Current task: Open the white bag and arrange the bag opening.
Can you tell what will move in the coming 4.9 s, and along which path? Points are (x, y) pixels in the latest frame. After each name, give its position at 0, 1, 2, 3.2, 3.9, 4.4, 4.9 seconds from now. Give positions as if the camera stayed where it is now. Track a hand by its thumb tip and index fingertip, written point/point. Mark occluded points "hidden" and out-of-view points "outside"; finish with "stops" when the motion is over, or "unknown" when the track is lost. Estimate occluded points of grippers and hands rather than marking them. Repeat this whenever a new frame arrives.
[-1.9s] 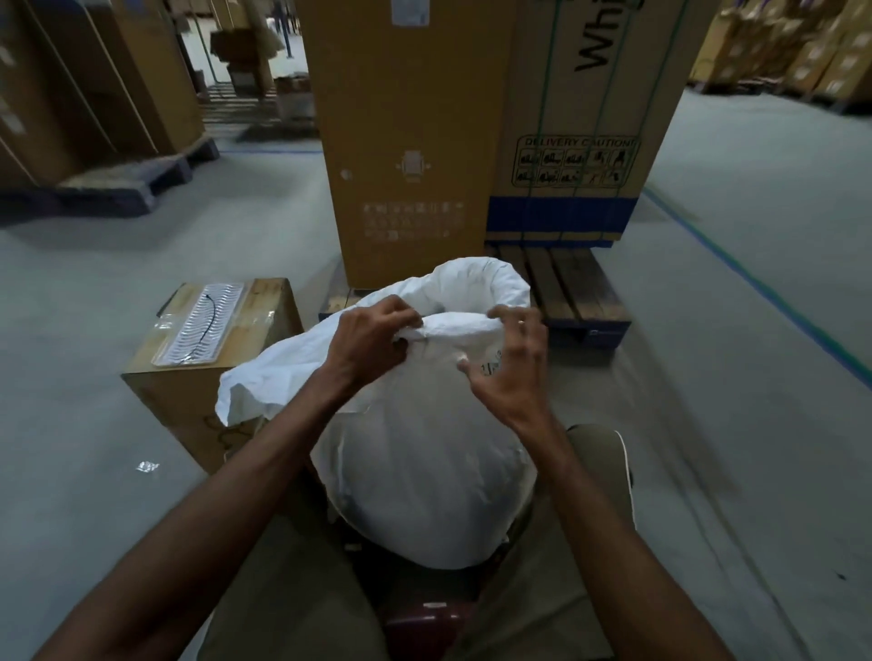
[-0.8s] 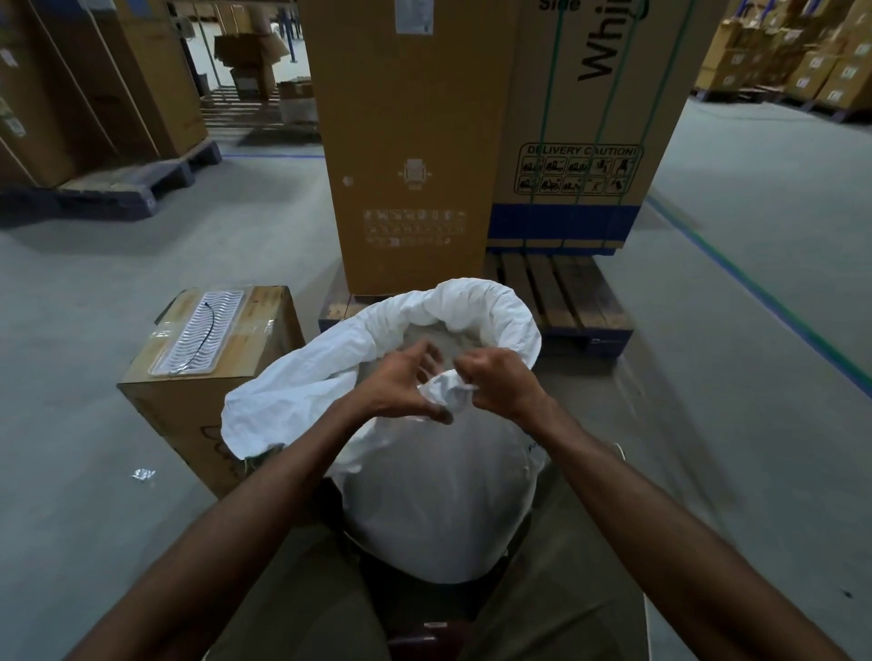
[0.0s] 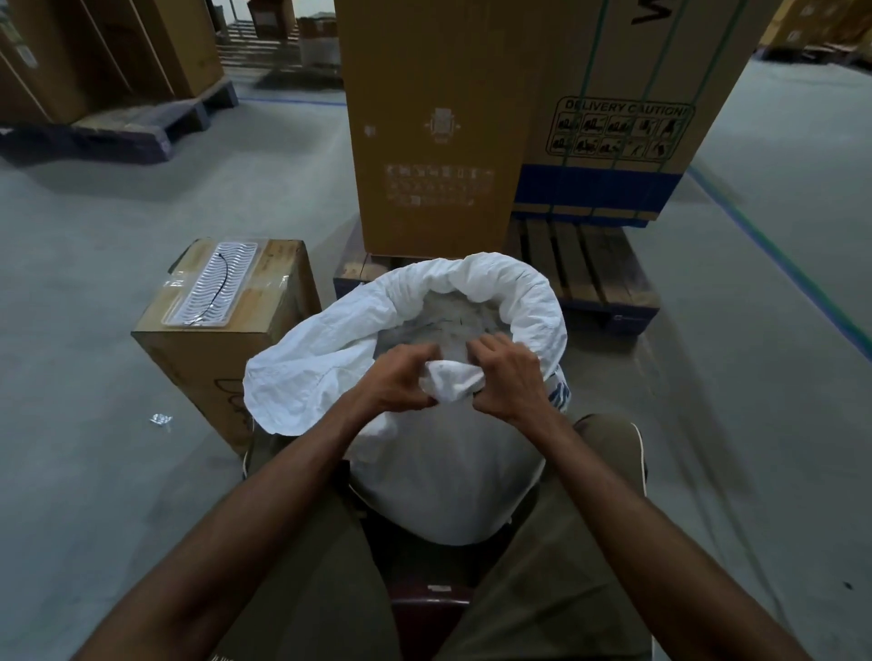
white woven sack: (436, 402) (414, 397) (433, 389) (424, 389) (435, 380) (434, 364) (441, 365)
left hand: (438, 401)/(436, 369) (295, 340)/(303, 326) (323, 324)/(349, 323) (335, 342)/(287, 351) (329, 351)/(350, 334) (354, 347)/(303, 304) (357, 357)/(353, 346)
right hand: (477, 397)/(476, 365) (401, 378)/(408, 364) (354, 382)/(366, 349) (335, 394)/(347, 389) (365, 361)/(345, 305) (348, 323)/(338, 306) (377, 313)/(364, 304)

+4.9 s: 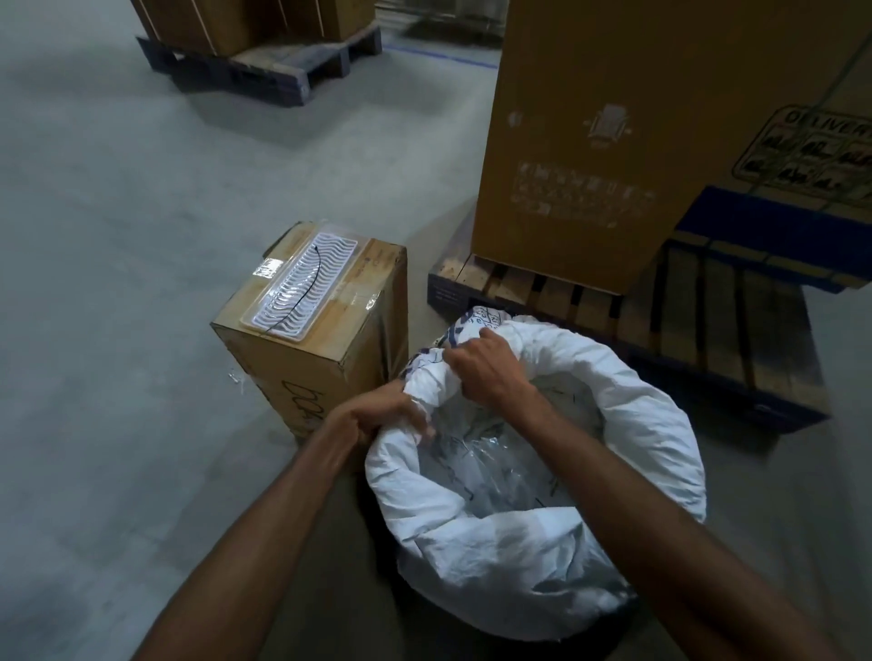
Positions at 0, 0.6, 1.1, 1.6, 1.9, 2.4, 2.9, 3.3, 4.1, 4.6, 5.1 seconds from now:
white woven sack: (531, 473) (540, 477) (549, 483) (550, 500) (550, 503) (534, 510) (533, 507) (524, 507) (527, 505) (521, 497) (518, 484)
left hand: (432, 434)/(431, 408) (447, 414)/(446, 381) (474, 405)/(467, 378) (507, 418)/(512, 364) (507, 425)/(497, 405) (533, 429)/(547, 380) (531, 431)/(541, 366) (557, 419)/(557, 400) (601, 379)/(577, 390) (645, 418)/(610, 416) (674, 436)/(635, 422)
right hand: (469, 376)/(457, 360) (491, 384)/(480, 338) (508, 406)/(503, 375) (544, 428)/(548, 402) (546, 437)/(556, 378) (566, 449)/(574, 408) (589, 440)/(595, 424) (579, 461)/(611, 418) (628, 442)/(639, 461) (660, 430)/(668, 458) (697, 435)/(638, 442)

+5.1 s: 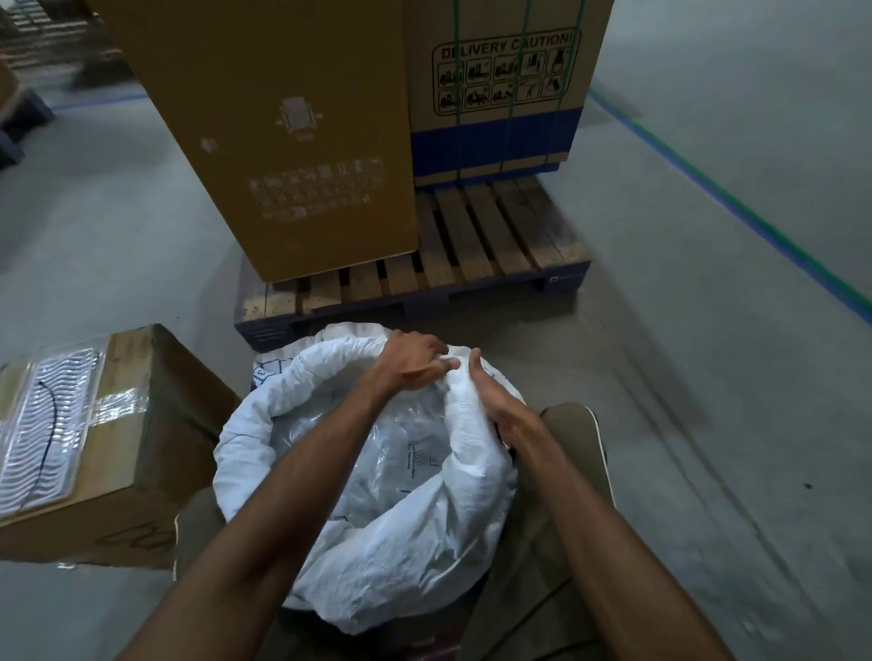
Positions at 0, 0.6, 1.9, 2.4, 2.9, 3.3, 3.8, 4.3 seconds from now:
white woven sack: (371, 474) (373, 468) (368, 452) stops
left hand: (459, 355)/(440, 358) (464, 364)/(440, 378) (457, 467)/(441, 428) (432, 474)/(435, 468) (414, 512)/(411, 492) (418, 528)/(403, 473) (387, 518)/(401, 519) (354, 528)/(301, 529)
right hand: (468, 346)/(444, 375) (478, 358)/(459, 389) (481, 404)/(464, 413) (464, 413)/(472, 434) (476, 418)/(459, 442) (449, 465)/(440, 473) (444, 506)/(460, 450) (446, 520)/(431, 507)

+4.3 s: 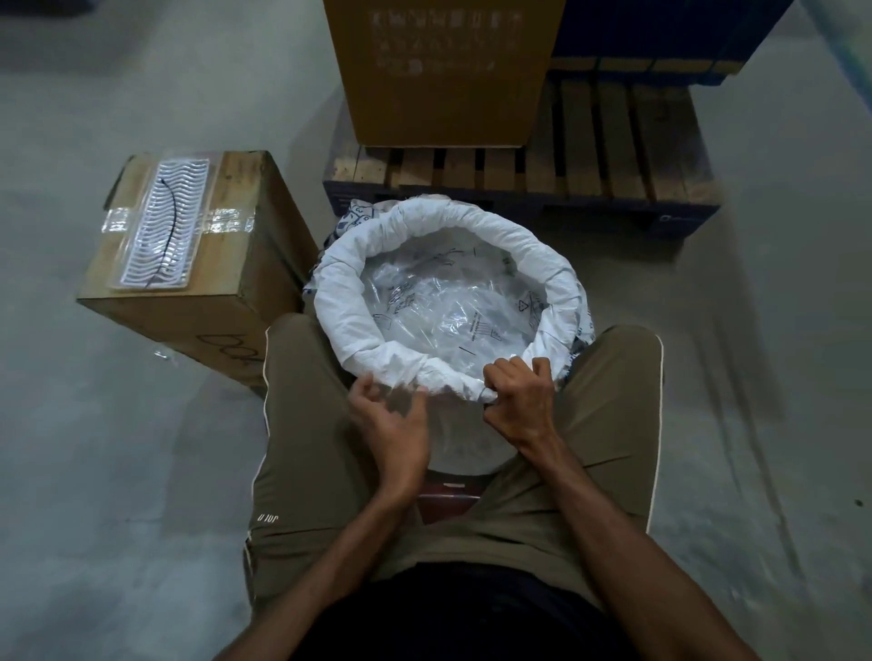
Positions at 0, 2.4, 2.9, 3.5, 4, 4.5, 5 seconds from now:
white woven sack: (450, 324) (449, 321) (444, 317) (450, 323) (443, 326) (449, 335) (458, 347)
right hand: (505, 409)/(496, 392) (363, 401)/(381, 387) (377, 419)/(381, 399) (350, 295)/(330, 258) (361, 295)/(347, 273) (378, 263)/(385, 258) (429, 264)/(445, 233)

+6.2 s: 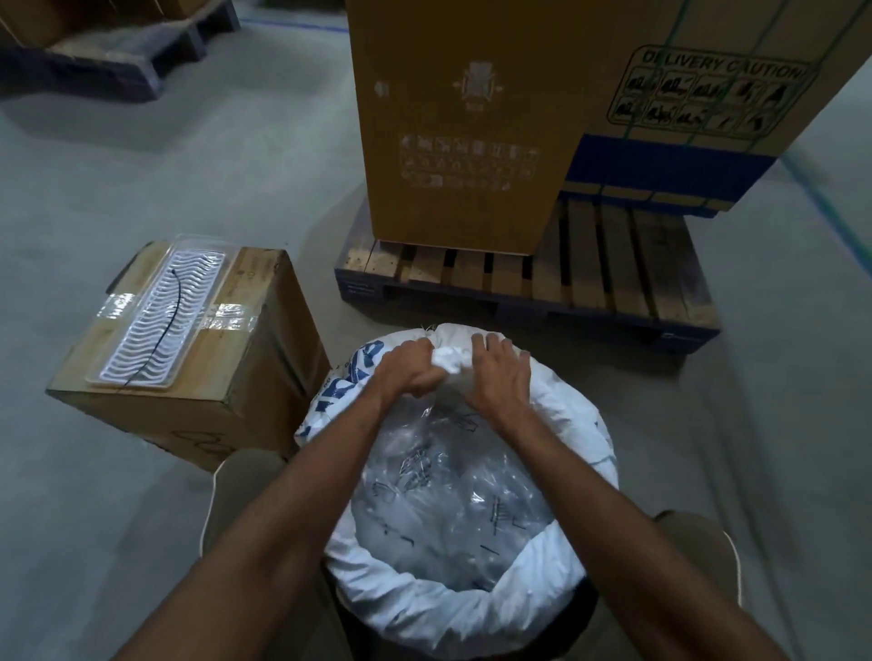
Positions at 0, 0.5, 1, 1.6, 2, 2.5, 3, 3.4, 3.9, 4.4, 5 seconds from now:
white woven sack: (461, 488) (460, 490) (458, 492) (454, 489) (450, 483) (451, 475) (447, 482) (457, 502) (453, 519) (450, 536) (448, 555)
left hand: (434, 377)/(426, 363) (488, 371)/(477, 356) (498, 354)/(470, 369) (511, 357)/(491, 366) (539, 382)/(531, 393) (536, 373)/(527, 367) (548, 458)/(555, 441) (541, 528)/(541, 502) (519, 606)/(520, 602) (438, 609)/(448, 573) (356, 529)/(311, 514)
right hand: (467, 388)/(479, 353) (479, 353)/(501, 381) (522, 375)/(527, 397) (546, 401)/(566, 413) (564, 389)/(547, 408) (572, 419)/(567, 434) (588, 428)/(560, 444) (555, 497)/(564, 505) (535, 529)/(549, 542) (530, 567)/(540, 527) (418, 644)/(433, 578)

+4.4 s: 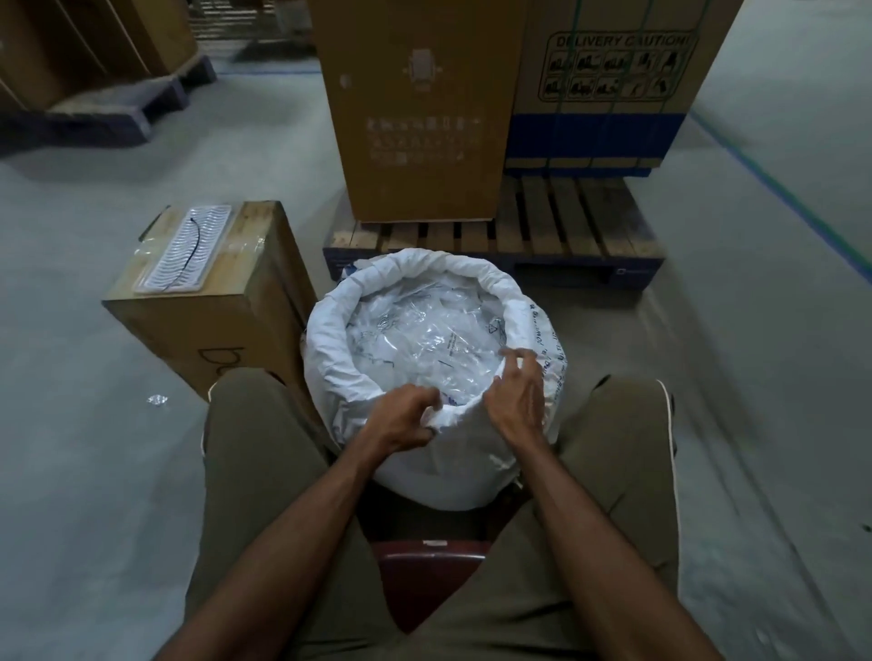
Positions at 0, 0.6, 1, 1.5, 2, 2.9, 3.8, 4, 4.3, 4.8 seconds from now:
white woven sack: (433, 375) (432, 386) (432, 381) (432, 382) (430, 384) (424, 329) (428, 348) (433, 353) stops
left hand: (430, 431)/(436, 408) (358, 378)/(321, 376) (334, 380)/(332, 401) (363, 383)/(318, 377) (408, 370)/(400, 332) (430, 304)/(423, 303) (389, 263)/(383, 278) (384, 264)/(388, 278) (416, 263)/(399, 250) (397, 254)/(400, 264)
right hand: (498, 387)/(502, 357) (414, 443)/(422, 406) (397, 432)/(409, 391) (392, 431)/(408, 403) (449, 364)/(452, 350) (443, 312)/(447, 302) (481, 279)/(486, 278) (486, 276)/(485, 291) (449, 254)/(463, 252) (453, 259)/(456, 276)

